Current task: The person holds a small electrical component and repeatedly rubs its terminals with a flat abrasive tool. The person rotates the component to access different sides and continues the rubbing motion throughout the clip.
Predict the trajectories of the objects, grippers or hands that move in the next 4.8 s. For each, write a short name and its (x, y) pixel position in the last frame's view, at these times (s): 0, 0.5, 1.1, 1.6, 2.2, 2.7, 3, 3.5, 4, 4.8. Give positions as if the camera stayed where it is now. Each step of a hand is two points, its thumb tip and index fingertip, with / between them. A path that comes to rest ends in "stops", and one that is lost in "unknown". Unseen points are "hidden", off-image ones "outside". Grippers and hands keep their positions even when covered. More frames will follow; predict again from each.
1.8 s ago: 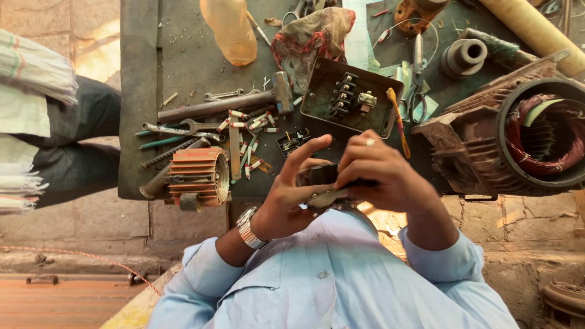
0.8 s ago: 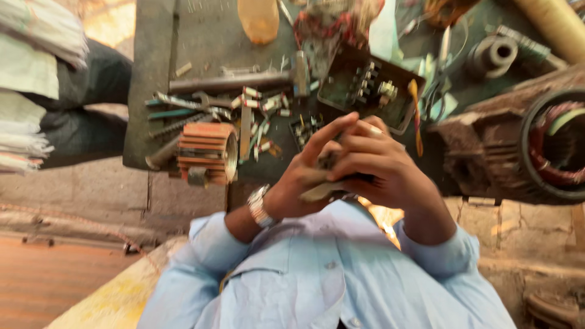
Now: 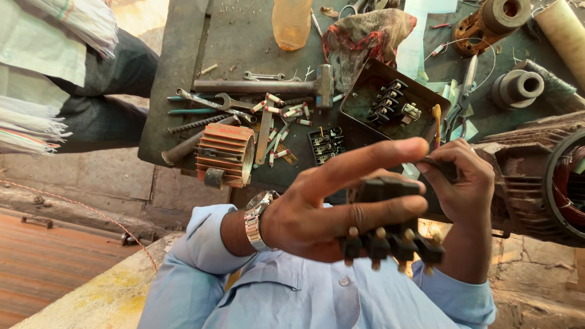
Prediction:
black electrical contact block with metal terminals: (388, 224) (374, 175) (359, 165) (366, 170) (398, 214) (359, 151) (355, 152) (363, 162) (361, 169) (389, 187)
folded dark sandpaper strip: (441, 167) (412, 156) (400, 138) (407, 130) (444, 152) (440, 141) (425, 141) (436, 148) (406, 176) (419, 190)
left hand: (399, 242)/(422, 201) (382, 200)/(375, 119) (378, 185)/(353, 111) (373, 200)/(353, 113) (393, 242)/(398, 136) (369, 171)/(355, 104) (365, 171)/(351, 105) (365, 185)/(361, 114) (363, 194)/(370, 121) (377, 202)/(413, 137)
right hand: (419, 166)/(429, 162) (414, 157)/(419, 152) (402, 160)/(396, 155) (420, 169)/(410, 149) (455, 185)/(448, 170) (437, 154)/(463, 141) (416, 160)/(430, 141) (434, 149)/(436, 142) (406, 166)/(410, 166) (418, 185)/(427, 186)

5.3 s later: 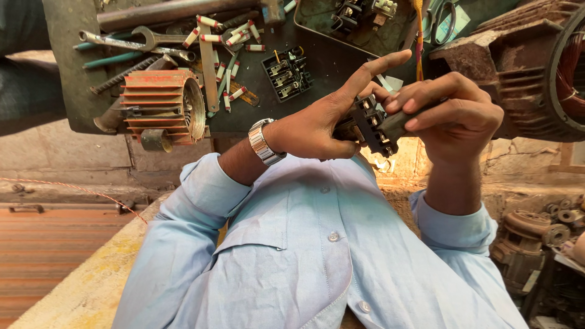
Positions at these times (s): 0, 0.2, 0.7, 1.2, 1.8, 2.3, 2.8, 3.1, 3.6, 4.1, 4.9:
black electrical contact block with metal terminals: (371, 126) (367, 128) (363, 127) (369, 126) (372, 128) (372, 129) (373, 140) (375, 142) (421, 163) (465, 205) (303, 63)
folded dark sandpaper strip: (397, 125) (390, 126) (389, 132) (394, 132) (392, 134) (393, 135) (391, 137) (392, 134) (481, 131) (498, 141) (386, 106)
left hand: (353, 147)/(393, 55) (349, 149)/(392, 57) (357, 145)/(388, 58) (354, 144)/(395, 59) (352, 146)/(398, 63) (352, 148)/(397, 66) (346, 148)/(401, 70) (343, 149)/(404, 70) (392, 176)/(451, 80) (428, 204)/(513, 117) (282, 60)/(295, 19)
right hand: (400, 123)/(409, 121) (390, 126)/(401, 121) (388, 124)/(397, 119) (392, 123)/(403, 118) (388, 130)/(397, 125) (390, 125)/(399, 123) (391, 126)/(400, 123) (393, 125)/(400, 122) (483, 121)/(494, 122) (502, 126)/(511, 130) (402, 102)/(396, 100)

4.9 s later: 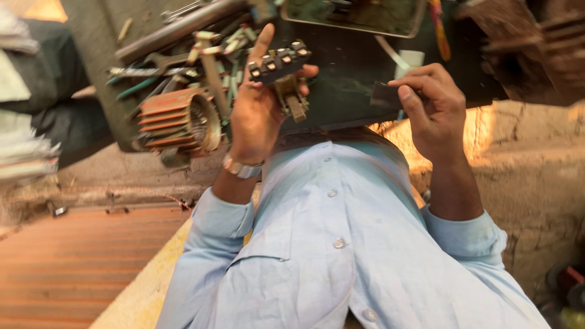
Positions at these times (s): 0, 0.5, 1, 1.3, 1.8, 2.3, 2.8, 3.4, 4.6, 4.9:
black electrical contact block with metal terminals: (282, 69) (276, 89) (251, 85) (255, 83) (240, 94) (254, 93) (255, 99) (242, 118) (248, 129) (252, 130)
folded dark sandpaper strip: (386, 95) (358, 70) (330, 103) (326, 92) (338, 85) (328, 87) (291, 129) (259, 154) (286, 168) (289, 170)
left hand: (258, 72)/(268, 28) (252, 103)/(229, 52) (226, 95)/(243, 76) (229, 83)/(246, 65) (224, 93)/(245, 70) (216, 83)/(240, 67) (210, 88)/(232, 99) (194, 109)/(208, 95) (199, 114)/(215, 103) (197, 108)/(217, 105)
right hand: (402, 87)/(396, 86) (360, 78)/(373, 75) (341, 104)/(339, 92) (337, 109)/(340, 96) (342, 94)/(334, 85) (336, 99)/(331, 94) (281, 125)/(286, 119) (269, 179)/(248, 145) (270, 185)/(263, 142) (278, 189)/(268, 138)

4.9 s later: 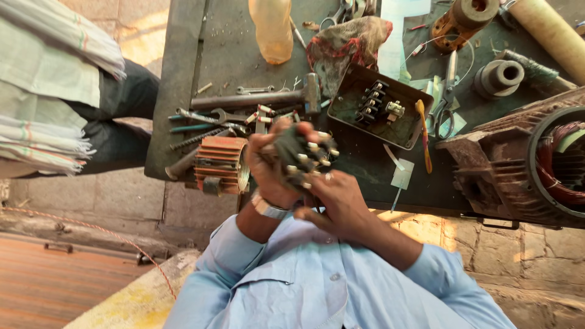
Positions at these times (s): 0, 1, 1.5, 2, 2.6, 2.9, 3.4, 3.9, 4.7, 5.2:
black electrical contact block with metal terminals: (301, 155) (316, 133) (307, 148) (282, 152) (289, 141) (294, 128) (307, 131) (296, 143) (293, 140) (304, 134)
folded dark sandpaper strip: (311, 199) (321, 184) (317, 189) (311, 185) (303, 179) (300, 176) (306, 172) (303, 184) (297, 179) (301, 170)
left hand: (267, 131)/(283, 132) (299, 103)/(316, 119) (288, 122)/(300, 128) (262, 129)/(274, 135) (265, 117)/(278, 124) (261, 114)/(277, 120) (267, 111)/(283, 120) (258, 115)/(277, 128) (260, 118)/(278, 123) (262, 115)/(281, 124)
right hand: (298, 213)/(300, 171) (309, 204)/(317, 155) (300, 210)/(314, 167) (287, 213)/(290, 165) (287, 199)/(303, 166) (285, 194)/(298, 158) (289, 192)/(301, 167) (293, 202)/(300, 166) stops

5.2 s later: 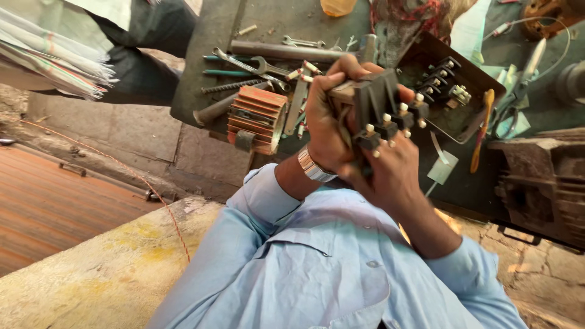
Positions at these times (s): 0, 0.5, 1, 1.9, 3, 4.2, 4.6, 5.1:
black electrical contact block with metal terminals: (380, 106) (388, 101) (374, 86) (374, 87) (360, 96) (370, 123) (373, 121) (378, 127)
folded dark sandpaper strip: (355, 146) (365, 143) (356, 131) (395, 155) (393, 138) (357, 160) stops
left hand: (336, 73)/(356, 88) (345, 73)/(364, 89) (330, 59)/(350, 72) (327, 69)/(356, 55) (314, 79)/(344, 64) (334, 115)/(343, 75) (331, 105)/(348, 71) (334, 109)/(354, 71)
right hand: (339, 176)/(357, 139) (342, 165)/(359, 127) (371, 145)/(366, 129) (402, 116)/(394, 107) (380, 136)/(391, 126) (371, 151)/(355, 141) (364, 137)/(371, 131) (366, 142)/(359, 133)

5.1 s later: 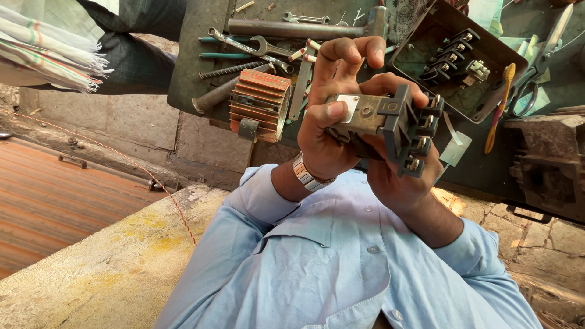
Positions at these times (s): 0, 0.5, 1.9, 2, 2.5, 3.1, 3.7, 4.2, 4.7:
black electrical contact block with metal terminals: (388, 124) (383, 123) (385, 127) (382, 121) (381, 123) (380, 124) (378, 125) (431, 198) (437, 196)
left hand: (339, 105)/(360, 60) (335, 107)/(358, 72) (336, 104)/(368, 75) (336, 101)/(367, 80) (332, 101)/(348, 72) (330, 105)/(345, 75) (330, 111)/(341, 77) (335, 184)/(364, 138) (349, 185)/(375, 141)
right hand: (372, 136)/(365, 128) (379, 134)/(367, 126) (375, 135)/(366, 126) (374, 138)/(362, 128) (365, 137)/(360, 128) (363, 137)/(355, 134) (362, 137)/(363, 134) (380, 139)/(387, 125) (382, 142)/(389, 128)

